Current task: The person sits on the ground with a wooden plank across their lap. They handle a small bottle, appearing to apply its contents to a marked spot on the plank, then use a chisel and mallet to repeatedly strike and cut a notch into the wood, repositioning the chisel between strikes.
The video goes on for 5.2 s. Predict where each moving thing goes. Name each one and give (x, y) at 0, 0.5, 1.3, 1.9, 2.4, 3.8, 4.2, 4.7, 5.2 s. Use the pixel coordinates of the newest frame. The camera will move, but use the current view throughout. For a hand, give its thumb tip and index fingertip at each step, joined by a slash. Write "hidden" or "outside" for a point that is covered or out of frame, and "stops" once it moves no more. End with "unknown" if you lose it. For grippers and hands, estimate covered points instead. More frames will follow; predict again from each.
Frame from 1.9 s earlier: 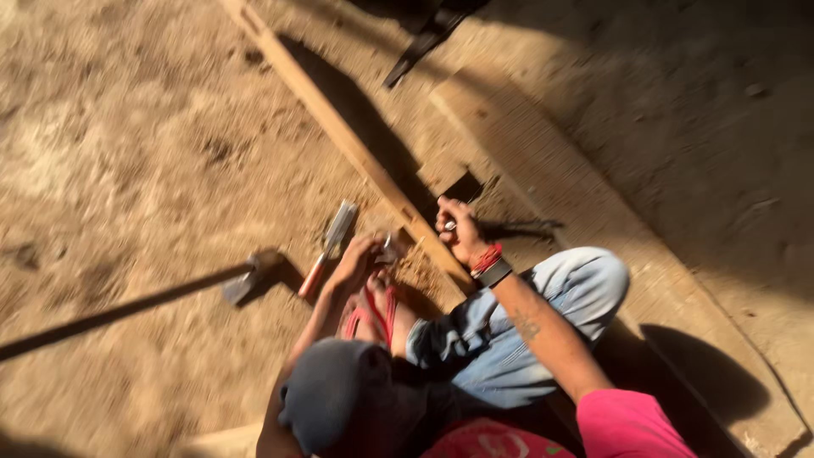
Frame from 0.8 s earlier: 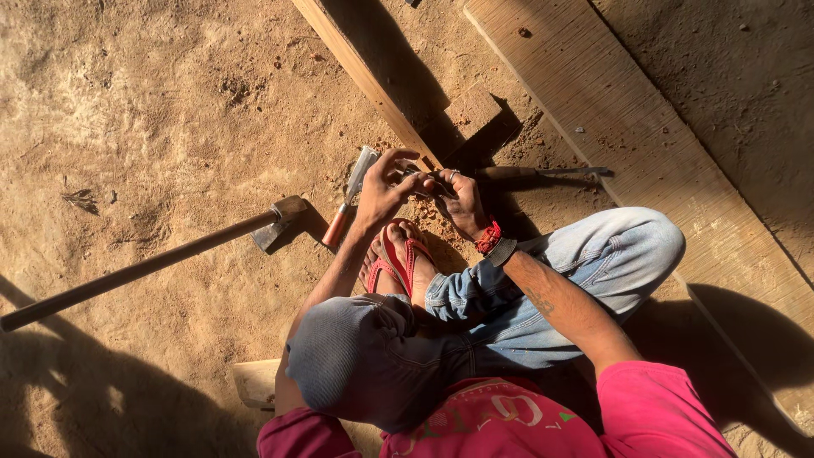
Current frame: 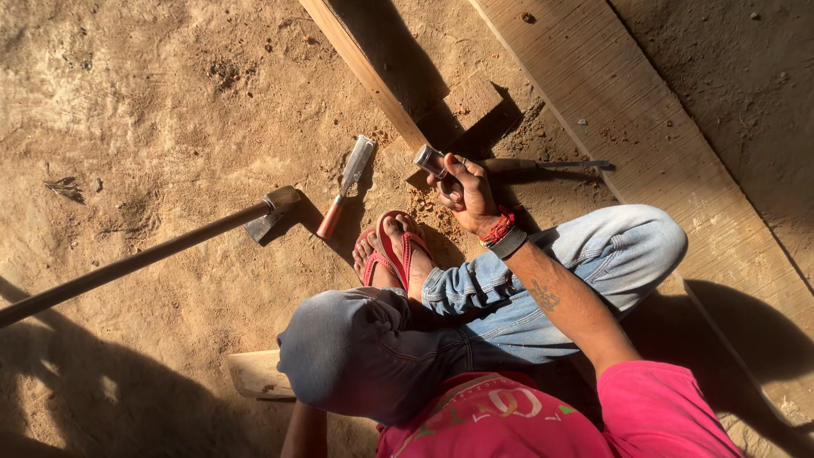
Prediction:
small silver metal tin: (431, 162) (418, 194) (417, 193) (424, 191) hidden hidden hidden hidden hidden
left hand: (340, 323)/(327, 318) (383, 249)/(365, 198) (374, 226)/(369, 224) (436, 188)/(412, 179) (465, 178)/(446, 180) (462, 174)/(449, 170) (453, 184)/(456, 169) (474, 173)/(447, 171) (459, 171)/(443, 176)
right hand: (447, 162)/(433, 170) (436, 209)/(430, 189) (441, 185)/(425, 195) (445, 183)/(435, 196) (433, 183)/(447, 173) (438, 170)/(451, 154) (453, 162)/(439, 165) (461, 166)/(444, 169) (451, 178)/(442, 181)

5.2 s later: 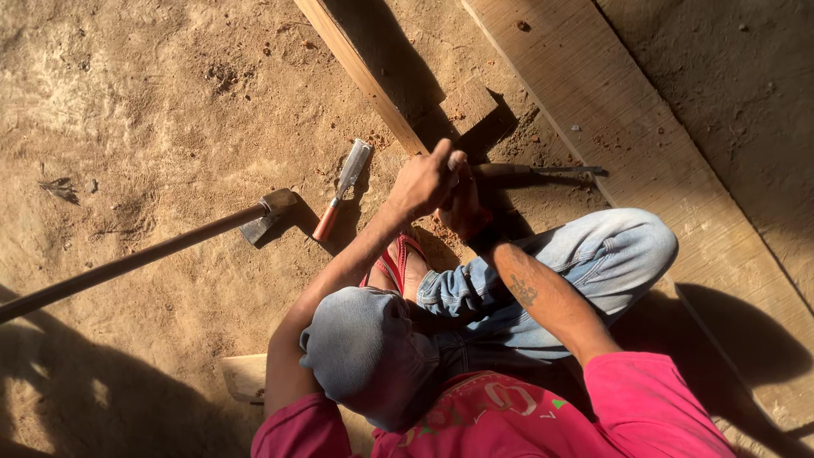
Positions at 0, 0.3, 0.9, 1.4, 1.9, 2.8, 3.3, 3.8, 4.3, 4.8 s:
small silver metal tin: hidden (449, 181) (452, 179) (454, 182) (447, 172) (437, 180) (438, 183) (438, 185) (438, 189) (322, 205)
left hand: (459, 158)/(443, 164) (438, 148)/(439, 165) (458, 199)/(455, 162) (454, 199)/(458, 160) (420, 191)/(425, 141) (436, 194)/(436, 168) (433, 195)/(441, 183) (441, 206)/(443, 192) (448, 212)/(436, 155) (342, 204)/(324, 185)
right hand: (451, 166)/(442, 170) (452, 157)/(437, 171) (459, 175)/(433, 183) (471, 155)/(441, 173) (461, 144)/(445, 167) (449, 154)/(434, 181) (439, 153)/(430, 174) (445, 158)/(441, 188) (450, 162)/(424, 175) (479, 148)/(464, 171)

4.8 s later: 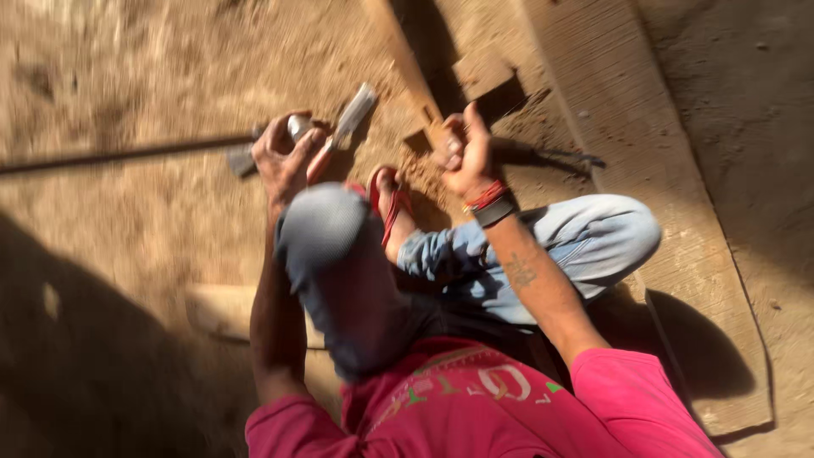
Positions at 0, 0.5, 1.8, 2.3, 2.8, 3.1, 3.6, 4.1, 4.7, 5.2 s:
small silver metal tin: (299, 129) (327, 287) hidden hidden hidden hidden hidden hidden hidden hidden
small orange plastic container: hidden hidden hidden hidden outside (485, 70) (430, 133) (426, 114) (430, 100) (429, 101)
left hand: (321, 131)/(306, 108) (344, 300)/(319, 270) (361, 364)/(376, 322) (326, 293)/(321, 252) (300, 162)/(324, 127) (443, 117)/outside (415, 150)/(441, 92) (417, 143)/(434, 96) (418, 103)/(433, 81) (412, 108)/(431, 79)
right hand: (476, 108)/(455, 130) (413, 312)/(437, 298) (526, 56)/(530, 49) outside outside (483, 83)/(481, 60) (460, 136)/(441, 114) (420, 123)/(434, 101) (449, 80)/(436, 110) (446, 75)/(434, 107)

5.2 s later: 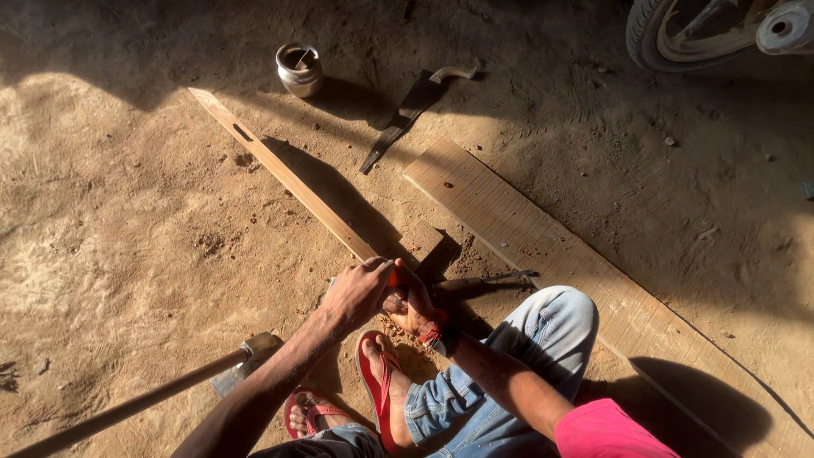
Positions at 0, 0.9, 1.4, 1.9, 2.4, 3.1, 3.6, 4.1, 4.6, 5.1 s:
small orange plastic container: (394, 277) (420, 269) (408, 276) (400, 280) stops
orange plastic cap: hidden hidden (387, 293) (362, 276) (362, 281) (359, 280) (361, 277) (367, 281) stops
left hand: (384, 286)/(391, 262) (384, 285)/(379, 283) (407, 304)/(390, 303) (391, 272)/(388, 271) (392, 278)/(389, 266) (388, 276)/(383, 265) (391, 273)/(387, 260) (394, 272)/(388, 265) stops
right hand: (400, 256)/(399, 280) (424, 263)/(406, 273) (419, 262)/(399, 275) (412, 274)/(389, 278) (406, 265)/(391, 279) (405, 265)/(380, 270) (411, 258)/(390, 267) (409, 263)/(385, 270) (417, 262)/(395, 271) (412, 262)/(389, 269)

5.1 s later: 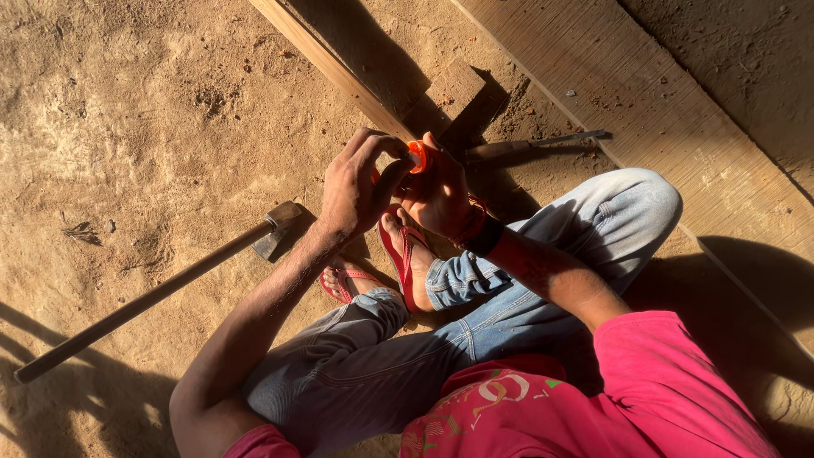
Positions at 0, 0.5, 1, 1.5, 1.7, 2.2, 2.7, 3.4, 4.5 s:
small orange plastic container: (417, 158) (421, 157) (418, 155) (416, 156) (416, 158) (414, 161) (440, 143) (430, 188) (445, 180)
left hand: (409, 166)/(401, 151) (406, 169)/(409, 149) (400, 166)/(405, 145) (404, 170)/(403, 150) (405, 173)/(399, 155) (403, 170)/(398, 151) (437, 144)/(429, 120) (417, 178)/(410, 162) (434, 177)/(431, 157)
right hand: (434, 136)/(403, 148) (439, 136)/(403, 147) (439, 134)/(413, 148) (438, 137)/(409, 148) (437, 136)/(413, 153) (435, 141)/(403, 155) (440, 125)/(431, 146) (435, 153)/(419, 172) (450, 142)/(439, 174)

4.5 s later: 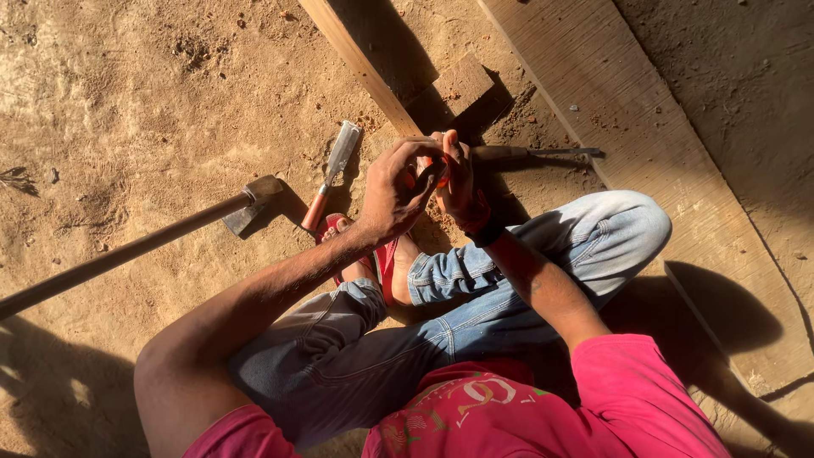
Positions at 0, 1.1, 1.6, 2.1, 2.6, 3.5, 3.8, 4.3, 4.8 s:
small orange plastic container: (441, 172) hidden (446, 173) (441, 175) (447, 173) (444, 181) (446, 176) (451, 191) (445, 182)
left hand: (437, 166)/(437, 145) (457, 152)/(458, 128) (448, 162)/(440, 148) (447, 159)/(441, 142) (442, 157)/(449, 141) (437, 162)/(441, 149) (440, 168)/(447, 153) (440, 180)/(448, 168) (439, 172)/(441, 162)
right hand: (453, 134)/(436, 165) (476, 121)/(448, 105) (461, 130)/(438, 149) (469, 128)/(433, 144) (478, 123)/(435, 146) (460, 137)/(424, 161) (465, 138)/(432, 153) (459, 162)/(445, 165) (449, 162)/(440, 154)

